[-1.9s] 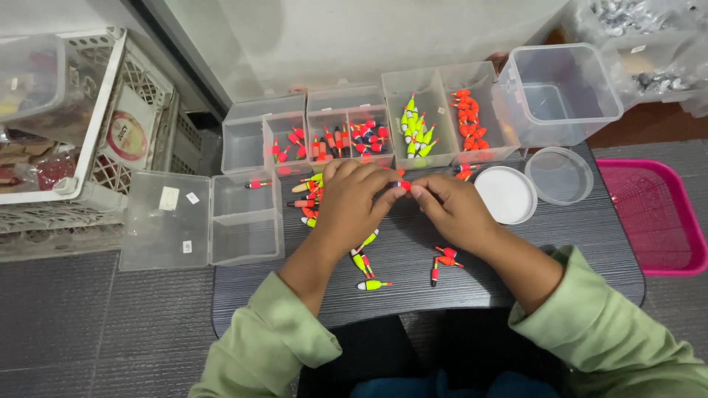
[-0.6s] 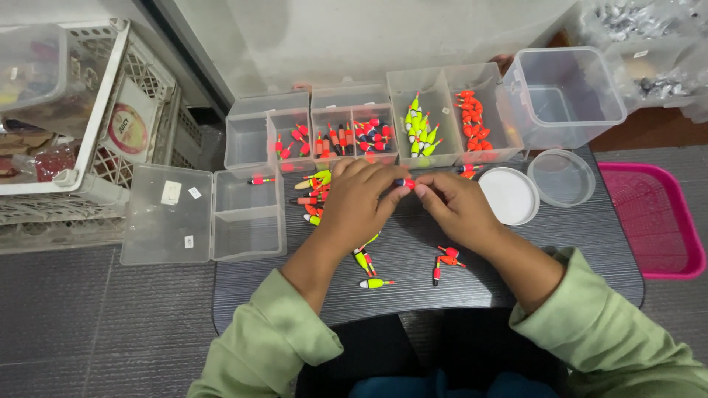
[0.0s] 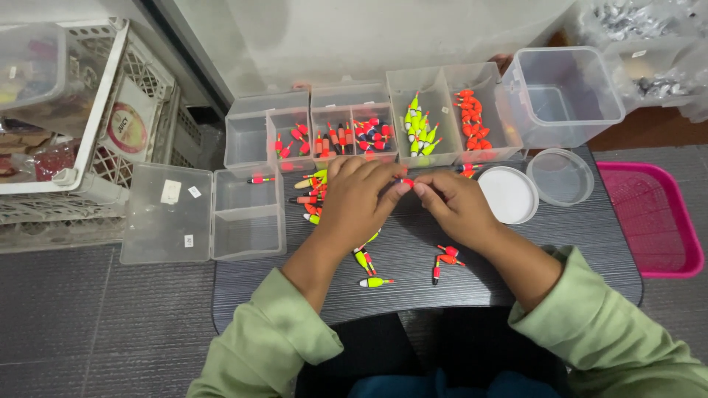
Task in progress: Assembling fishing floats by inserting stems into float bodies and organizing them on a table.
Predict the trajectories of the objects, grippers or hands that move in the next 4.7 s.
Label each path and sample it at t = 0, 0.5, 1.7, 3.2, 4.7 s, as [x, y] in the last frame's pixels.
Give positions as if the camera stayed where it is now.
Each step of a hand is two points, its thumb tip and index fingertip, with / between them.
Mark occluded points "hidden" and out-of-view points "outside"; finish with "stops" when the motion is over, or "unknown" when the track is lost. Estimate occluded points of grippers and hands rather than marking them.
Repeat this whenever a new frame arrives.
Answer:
left hand: [408, 189]/[406, 173] [406, 188]/[403, 173] [368, 160]/[374, 139] [408, 182]/[406, 170] [409, 177]/[407, 169]
right hand: [419, 187]/[413, 185] [419, 187]/[414, 184] [376, 219]/[376, 204] [418, 183]/[412, 183] [422, 183]/[416, 182]

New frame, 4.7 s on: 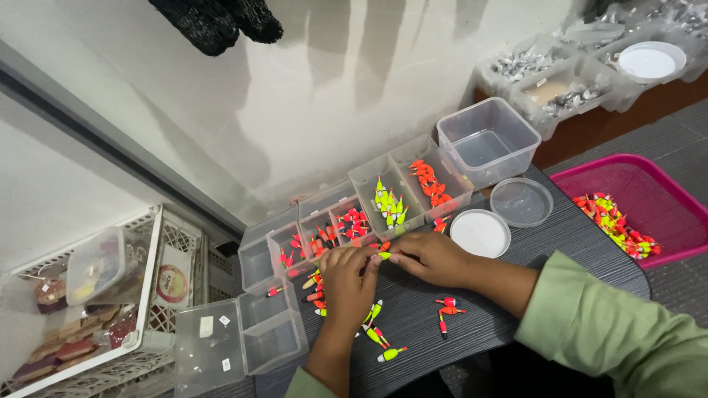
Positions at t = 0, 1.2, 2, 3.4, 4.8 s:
neon yellow float with white end: [384, 255] [386, 254] [403, 225] stops
orange float: [385, 245] [385, 245] [385, 245] [391, 258] [394, 258]

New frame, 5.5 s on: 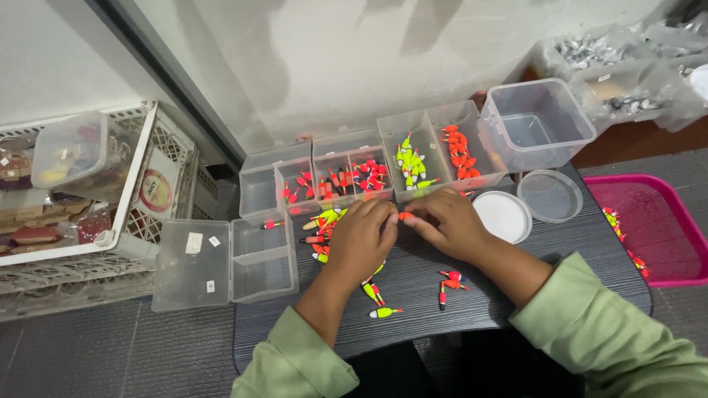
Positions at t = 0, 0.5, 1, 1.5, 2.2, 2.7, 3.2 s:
red float with dark and white end: hidden hidden [445, 219] [439, 225] [403, 218] stops
right hand: [407, 222]/[409, 206] [407, 225]/[410, 206] [457, 167]/[475, 170] [438, 232]/[442, 222] [416, 225]/[411, 213] stops

